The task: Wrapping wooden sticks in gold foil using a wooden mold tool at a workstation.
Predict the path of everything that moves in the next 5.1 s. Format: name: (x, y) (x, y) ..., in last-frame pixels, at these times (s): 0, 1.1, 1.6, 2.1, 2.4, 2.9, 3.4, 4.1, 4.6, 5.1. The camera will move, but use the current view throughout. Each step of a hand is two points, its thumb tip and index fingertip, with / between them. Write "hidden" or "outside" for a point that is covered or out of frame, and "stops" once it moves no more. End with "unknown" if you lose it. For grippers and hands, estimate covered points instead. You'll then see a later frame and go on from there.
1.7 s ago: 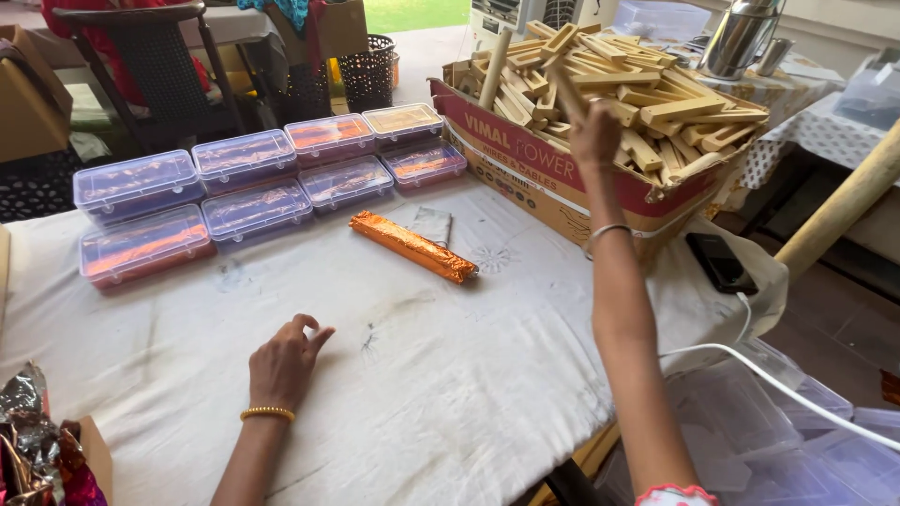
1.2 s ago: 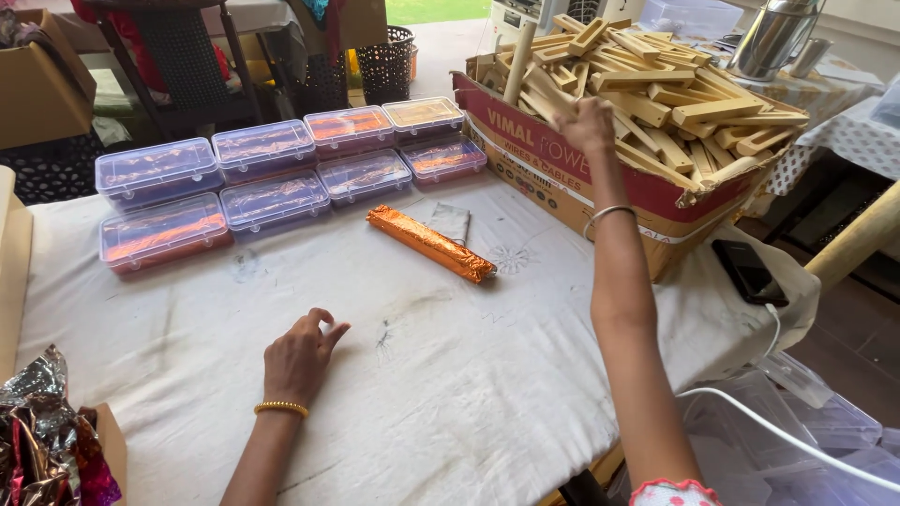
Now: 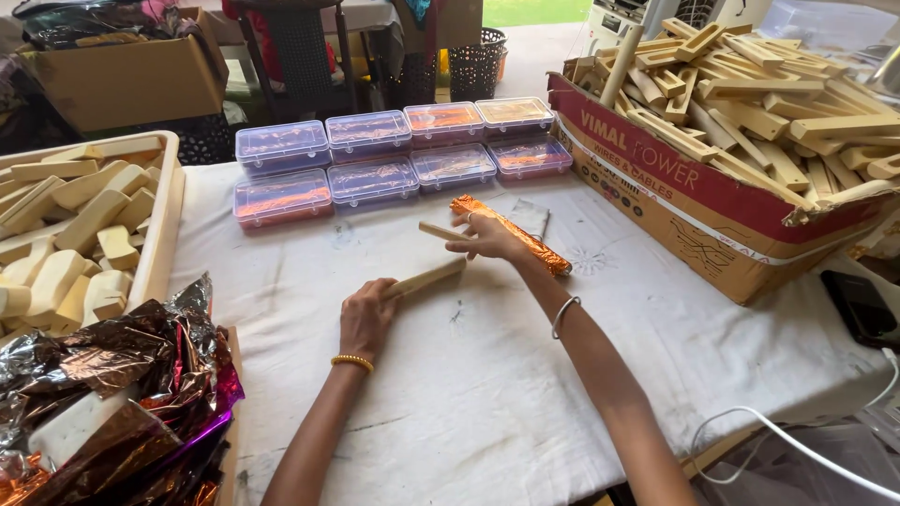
grooved wooden block: (426, 278) (420, 282) (407, 277) (399, 276) (397, 276) (398, 272) (405, 264) (401, 270) (392, 274) (393, 273)
small grey sanding sheet: (529, 218) (549, 224) (439, 250) (419, 261) (390, 285) (403, 267) (381, 286) (391, 276) (409, 254) (396, 264)
left hand: (404, 297)/(398, 287) (413, 303)/(398, 282) (405, 294)/(387, 274) (399, 298)/(378, 270) (393, 299)/(365, 263) (391, 296)/(365, 260) (381, 299)/(361, 257) (388, 299)/(358, 257) stops
right hand: (447, 247)/(455, 222) (531, 232)/(557, 214) (437, 257)/(432, 246) (429, 284)/(423, 260) (403, 307)/(385, 286) (402, 283)/(406, 262) (391, 334)/(370, 300) (389, 321)/(375, 278) (392, 300)/(405, 253) (393, 293)/(400, 273)

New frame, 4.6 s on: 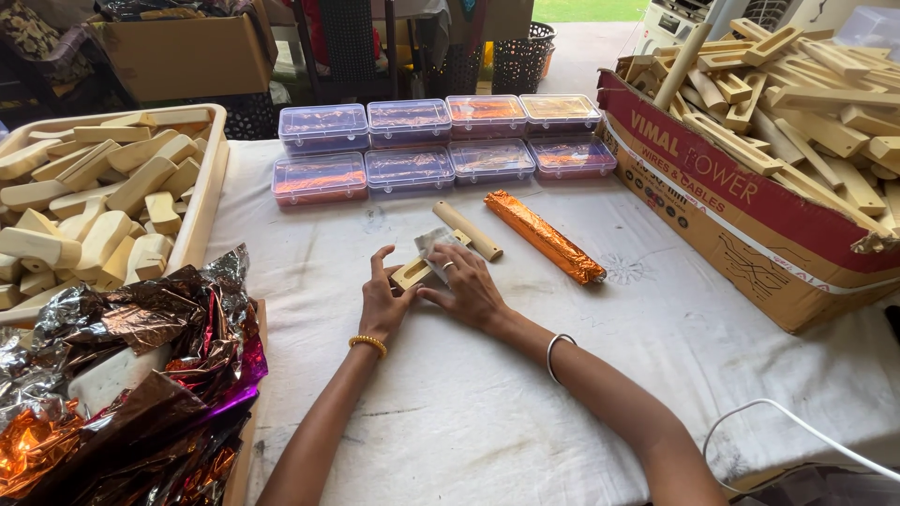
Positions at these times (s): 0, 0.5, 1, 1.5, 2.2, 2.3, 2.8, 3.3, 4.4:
grooved wooden block: (422, 266) (423, 264) (426, 262) (425, 261) (426, 260) (438, 255) (425, 261) stops
small grey sanding sheet: (440, 247) (427, 256) (456, 243) (449, 246) (442, 269) (418, 278) (443, 263) (450, 265) (449, 258)
left hand: (421, 287)/(391, 247) (421, 288)/(395, 247) (421, 289)/(398, 251) (423, 284)/(403, 257) (420, 278)/(409, 253) (422, 282)/(413, 256) (415, 272)/(410, 255) (401, 260)/(398, 251) (402, 261)/(407, 256)
right hand: (420, 291)/(436, 245) (421, 284)/(430, 265) (424, 274)/(441, 255) (427, 280)/(438, 249) (450, 263)/(445, 237) (435, 282)/(420, 250) (437, 268)/(445, 238) (450, 260)/(449, 239) (448, 259)/(445, 236)

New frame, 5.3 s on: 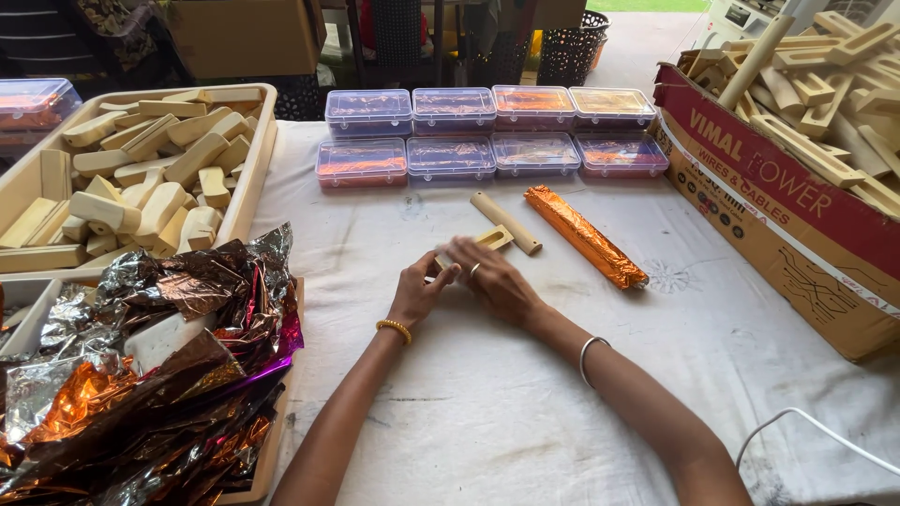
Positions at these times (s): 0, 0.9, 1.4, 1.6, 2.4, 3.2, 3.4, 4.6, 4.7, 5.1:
grooved wooden block: (481, 246) (495, 253) (464, 255) (491, 252) (490, 254) (495, 249) (465, 254) (456, 252) (482, 257) (459, 251)
small grey sanding sheet: (450, 263) (447, 270) (486, 261) (460, 269) (450, 268) (456, 269) (492, 252) (477, 249) (460, 262) (484, 237)
left hand: (457, 268)/(452, 257) (449, 276)/(446, 244) (444, 266)/(438, 253) (455, 272)/(449, 258) (454, 260)/(436, 242) (464, 281)/(451, 237) (441, 268)/(432, 236) (447, 265)/(431, 235) (458, 277)/(447, 243) (447, 268)/(436, 243)
right hand: (465, 267)/(457, 238) (457, 288)/(440, 260) (491, 253)/(484, 229) (469, 274)/(453, 246) (466, 286)/(437, 266) (461, 283)/(445, 253) (483, 257)/(477, 234) (478, 258)/(477, 246) (472, 267)/(460, 256) (492, 256)/(483, 240)

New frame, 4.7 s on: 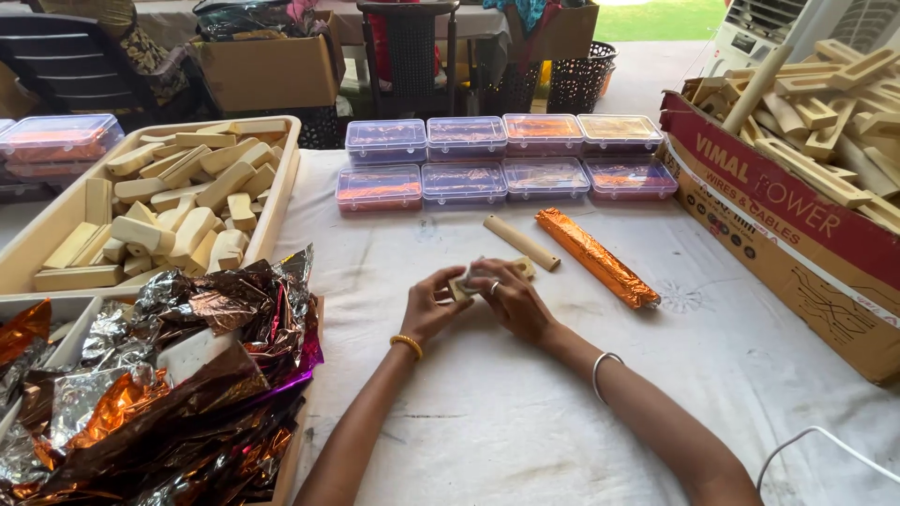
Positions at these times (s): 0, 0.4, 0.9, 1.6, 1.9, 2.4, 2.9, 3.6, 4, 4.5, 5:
grooved wooden block: (492, 277) (470, 272) (470, 266) (467, 273) (477, 274) (486, 279) (450, 270) (482, 278) (484, 271) (484, 269) (479, 279)
small grey sanding sheet: (471, 282) (494, 258) (502, 257) (483, 273) (471, 278) (461, 279) (483, 261) (516, 249) (519, 244) (513, 252) (468, 278)
left hand: (469, 297)/(458, 264) (459, 288)/(447, 263) (457, 286)/(441, 258) (458, 279)/(451, 264) (467, 286)/(457, 270) (473, 291)/(460, 279) (415, 260)/(423, 272) (474, 290)/(473, 274) (470, 287)/(469, 273) (472, 292)/(472, 279) (477, 296)/(459, 258)
right hand: (483, 287)/(471, 276) (502, 277)/(493, 261) (484, 278)/(484, 249) (492, 275)/(485, 257) (476, 289)/(469, 270) (472, 292)/(468, 263) (491, 275)/(484, 245) (525, 253)/(524, 239) (524, 255)/(522, 249) (516, 253)/(513, 243) (477, 294)/(465, 271)

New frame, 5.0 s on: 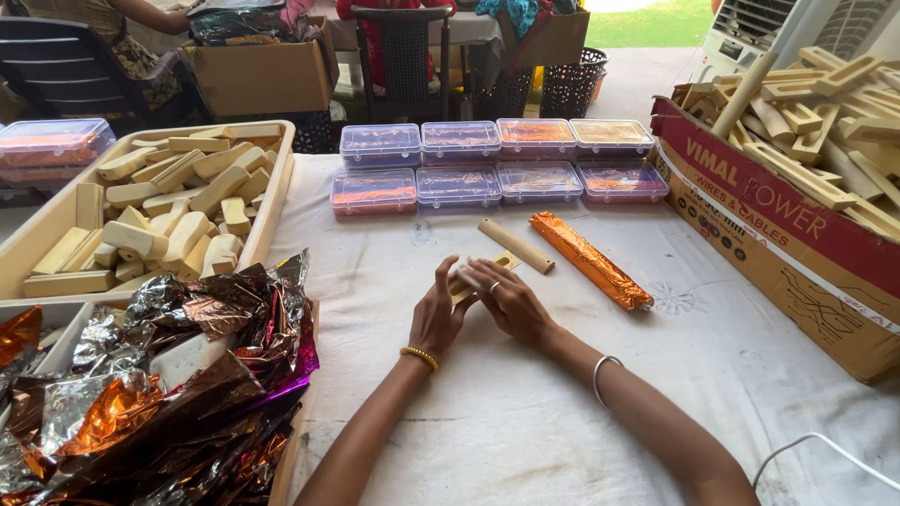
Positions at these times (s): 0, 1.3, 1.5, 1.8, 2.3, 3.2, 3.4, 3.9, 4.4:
grooved wooden block: (478, 278) (470, 285) (457, 298) (480, 285) (470, 278) (479, 256) (476, 258) (473, 269) (476, 287)
small grey sanding sheet: (468, 277) (492, 270) (470, 284) (463, 281) (468, 275) (503, 273) (505, 274) (520, 248) (496, 260)
left hand: (477, 295)/(458, 257) (476, 300)/(450, 256) (470, 299)/(449, 256) (476, 302)/(454, 258) (484, 295)/(446, 249) (486, 308)/(475, 273) (486, 310)/(475, 277) (467, 289)/(462, 275) (471, 293)/(469, 280)
right hand: (477, 293)/(465, 270) (490, 270)/(491, 264) (472, 294)/(459, 278) (474, 287)/(468, 261) (474, 289)/(471, 255) (494, 273)/(498, 269) (491, 272)/(497, 273) (526, 257)/(523, 259) (497, 267)/(502, 239)

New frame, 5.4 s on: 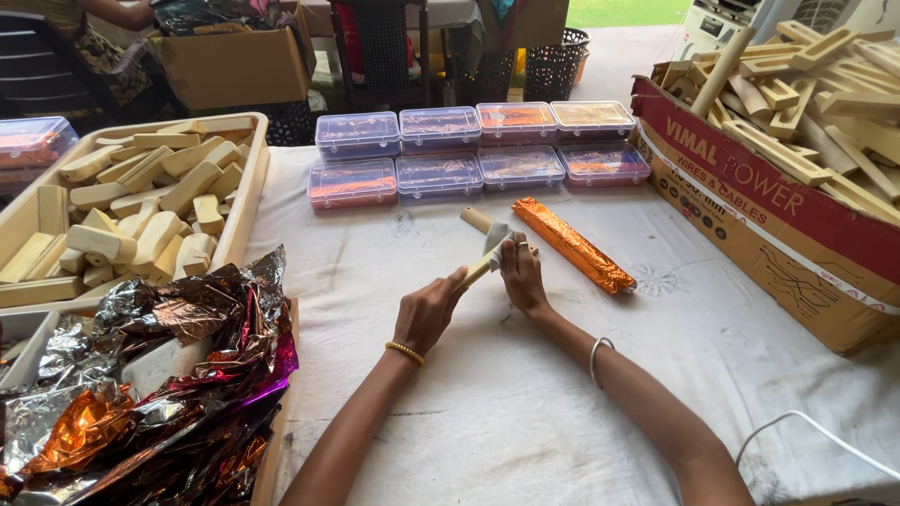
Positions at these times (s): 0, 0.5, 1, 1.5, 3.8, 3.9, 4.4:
grooved wooden block: (478, 270) (478, 270) (454, 297) stops
small grey sanding sheet: (498, 242) (502, 245) (492, 247) (491, 255) (488, 266) (485, 269) (498, 254)
right hand: (506, 239)/(503, 242) (512, 238)/(502, 253) (498, 239)/(494, 256) (495, 248)/(495, 252) (485, 261)/(492, 257) (485, 262)/(492, 256) (491, 251)/(498, 248)

